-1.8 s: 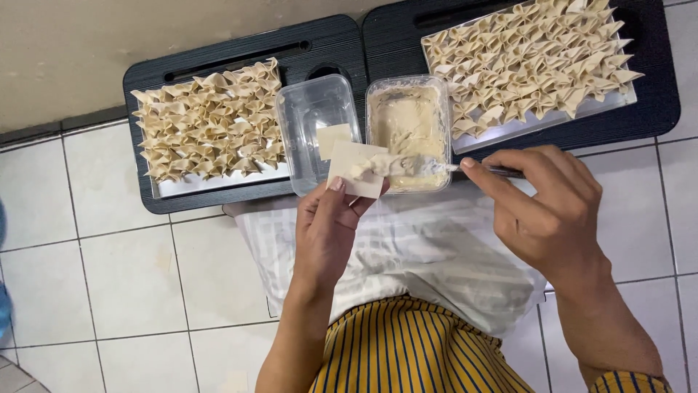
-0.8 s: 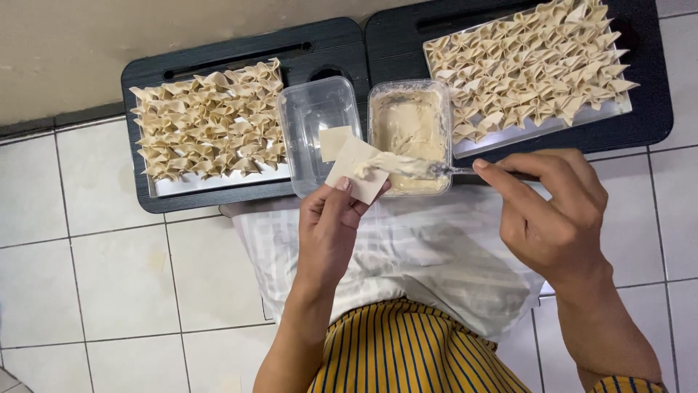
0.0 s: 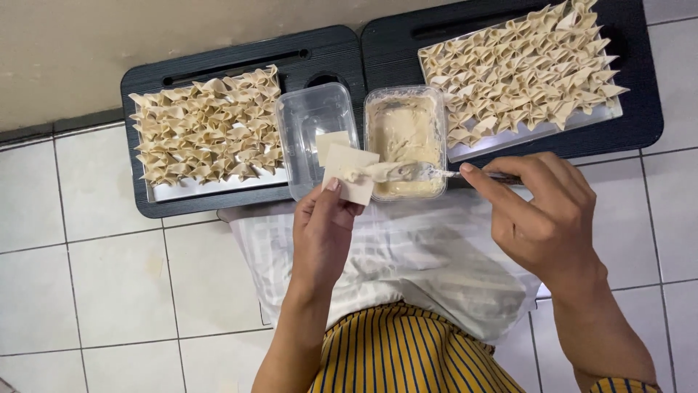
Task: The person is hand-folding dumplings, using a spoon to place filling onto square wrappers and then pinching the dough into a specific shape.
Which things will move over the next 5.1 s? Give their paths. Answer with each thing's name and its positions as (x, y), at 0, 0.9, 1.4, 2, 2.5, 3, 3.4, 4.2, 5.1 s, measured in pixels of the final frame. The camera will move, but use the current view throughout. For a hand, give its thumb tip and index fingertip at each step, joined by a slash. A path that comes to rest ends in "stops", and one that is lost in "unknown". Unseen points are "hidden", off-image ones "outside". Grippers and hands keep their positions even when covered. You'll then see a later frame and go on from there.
metal spoon: (438, 172) (438, 185) (455, 170) (443, 145) (437, 141) (435, 143) (445, 141) (442, 140) (448, 143)
left hand: (333, 187)/(353, 189) (333, 172)/(351, 171) (330, 178)/(354, 165) (323, 184)/(343, 169) (324, 182)/(344, 165) (326, 179)/(348, 161) (326, 180)/(347, 164) (327, 181)/(347, 165) (333, 181)/(350, 163)
right hand: (510, 186)/(467, 171) (500, 192)/(461, 179) (510, 178)/(485, 163) (475, 141)/(457, 143) (463, 137)/(450, 143) (451, 138)/(456, 138) (470, 145)/(475, 140) (462, 146)/(464, 152) (467, 144)/(467, 162)

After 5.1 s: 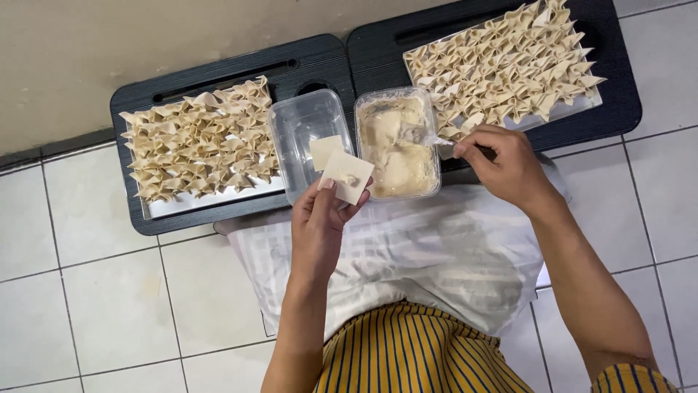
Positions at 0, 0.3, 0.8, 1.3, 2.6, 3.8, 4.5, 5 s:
metal spoon: (438, 141) (440, 136) (429, 161) (421, 176) (421, 170) (414, 178) (415, 171) (417, 166)
left hand: (330, 184)/(345, 166) (330, 183)/(347, 166) (335, 184)/(350, 167) (339, 183)/(352, 167) (337, 190)/(355, 196) (328, 188)/(349, 176) (323, 190)/(344, 202) (334, 188)/(348, 179)
right hand: (457, 141)/(458, 158) (467, 134)/(461, 152) (453, 161)/(445, 174) (443, 173)/(431, 180) (472, 165)/(450, 164) (475, 187)/(440, 173) (480, 182)/(438, 166) (477, 178)/(444, 165)

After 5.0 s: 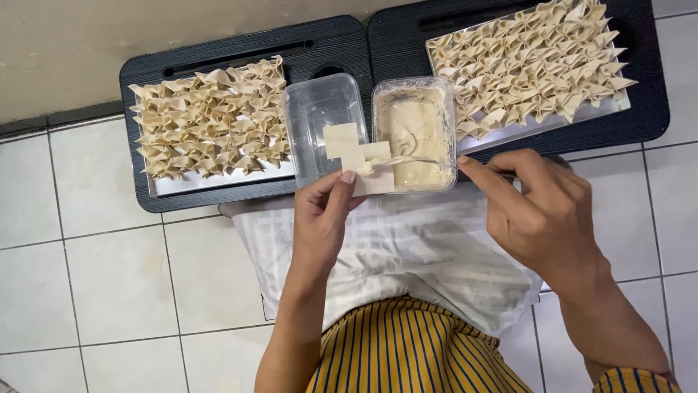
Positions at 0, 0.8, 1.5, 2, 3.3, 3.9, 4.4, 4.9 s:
square dumpling wrapper: (368, 168) (363, 167) (359, 164) (361, 170) (361, 167) (362, 164) (351, 159) (353, 159)
left hand: (350, 178)/(365, 169) (341, 178)/(363, 196) (337, 178)/(366, 180) (338, 176)/(354, 203) (342, 178)/(364, 179) (339, 177)/(345, 207) (332, 169)/(354, 173) (335, 171)/(357, 177)
right hand: (501, 178)/(468, 163) (506, 180)/(464, 166) (511, 170)/(467, 157) (504, 170)/(476, 157) (512, 184)/(466, 167) (516, 163)/(481, 153) (508, 176)/(469, 161) (493, 173)/(458, 158)

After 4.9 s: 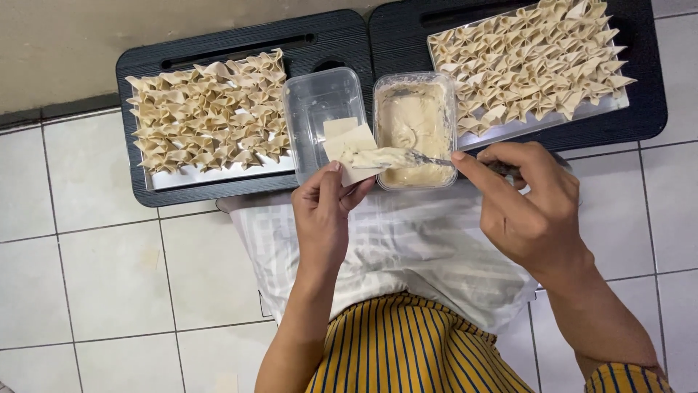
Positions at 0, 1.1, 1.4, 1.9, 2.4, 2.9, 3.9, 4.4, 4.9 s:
square dumpling wrapper: (353, 155) (353, 163) (356, 174) (360, 175) (375, 175) (379, 170) (385, 178) (381, 173) (390, 169)
metal spoon: (432, 160) (452, 121) (441, 141) (431, 145) hidden hidden (439, 175) stops
left hand: (335, 167)/(357, 173) (329, 173)/(353, 180) (331, 178)/(352, 167) (336, 179)/(355, 164) (351, 181)/(370, 166) (358, 183)/(377, 163) (389, 190)/(392, 171) (386, 181)/(386, 167) (390, 181)/(392, 166)
right hand: (495, 170)/(460, 155) (512, 136)/(486, 122) (475, 144)/(457, 143) (443, 157)/(440, 140) (385, 201)/(393, 198) (394, 185)/(402, 182) (398, 171)/(406, 173) (401, 155)/(404, 162) (407, 154)/(407, 150)

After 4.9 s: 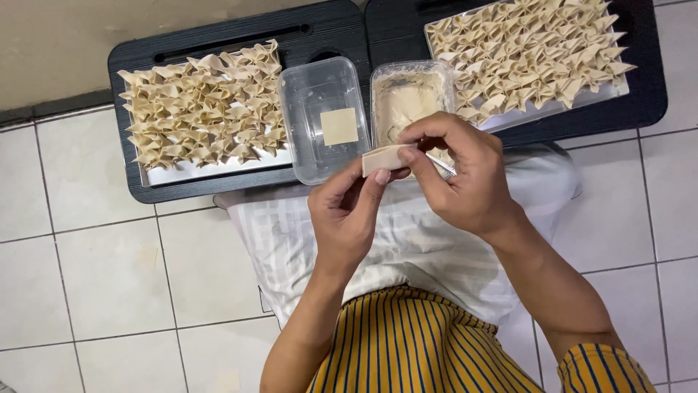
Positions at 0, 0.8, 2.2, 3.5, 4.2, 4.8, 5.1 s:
square dumpling wrapper: (387, 159) (390, 166) (392, 183) (392, 183) (391, 171) (389, 168) (391, 175)
left hand: (388, 171)/(390, 156) (371, 183)/(386, 159) (389, 190)/(387, 189) (386, 186)/(386, 172) (389, 180)/(382, 179) (394, 184)/(387, 177) (374, 180)/(378, 168)
right hand: (405, 143)/(404, 139) (404, 150)/(403, 137) (406, 171)/(402, 167) (403, 173)/(399, 169) (408, 168)/(405, 162) stops

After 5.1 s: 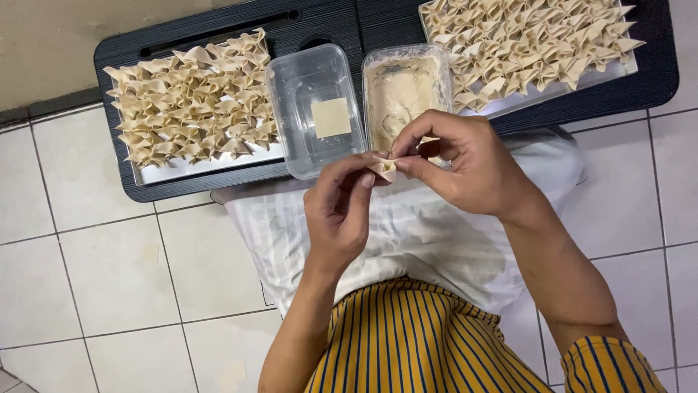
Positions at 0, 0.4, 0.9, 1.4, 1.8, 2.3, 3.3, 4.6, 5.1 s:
square dumpling wrapper: (385, 168) (388, 178) (384, 169) (384, 163) (384, 157) (378, 158) (366, 161) stops
left hand: (368, 174)/(372, 161) (373, 177)/(373, 167) (376, 176)/(374, 176) (386, 174)/(384, 173) (374, 171)/(370, 169) (366, 170)/(360, 168) (357, 169)/(352, 169) stops
right hand: (398, 162)/(396, 154) (396, 170)/(395, 160) (397, 166)/(396, 156) (400, 162)/(397, 151) (400, 158)/(398, 139) (402, 167)/(402, 156) (380, 173)/(385, 158) (379, 169)/(377, 156) (375, 168)/(374, 159)

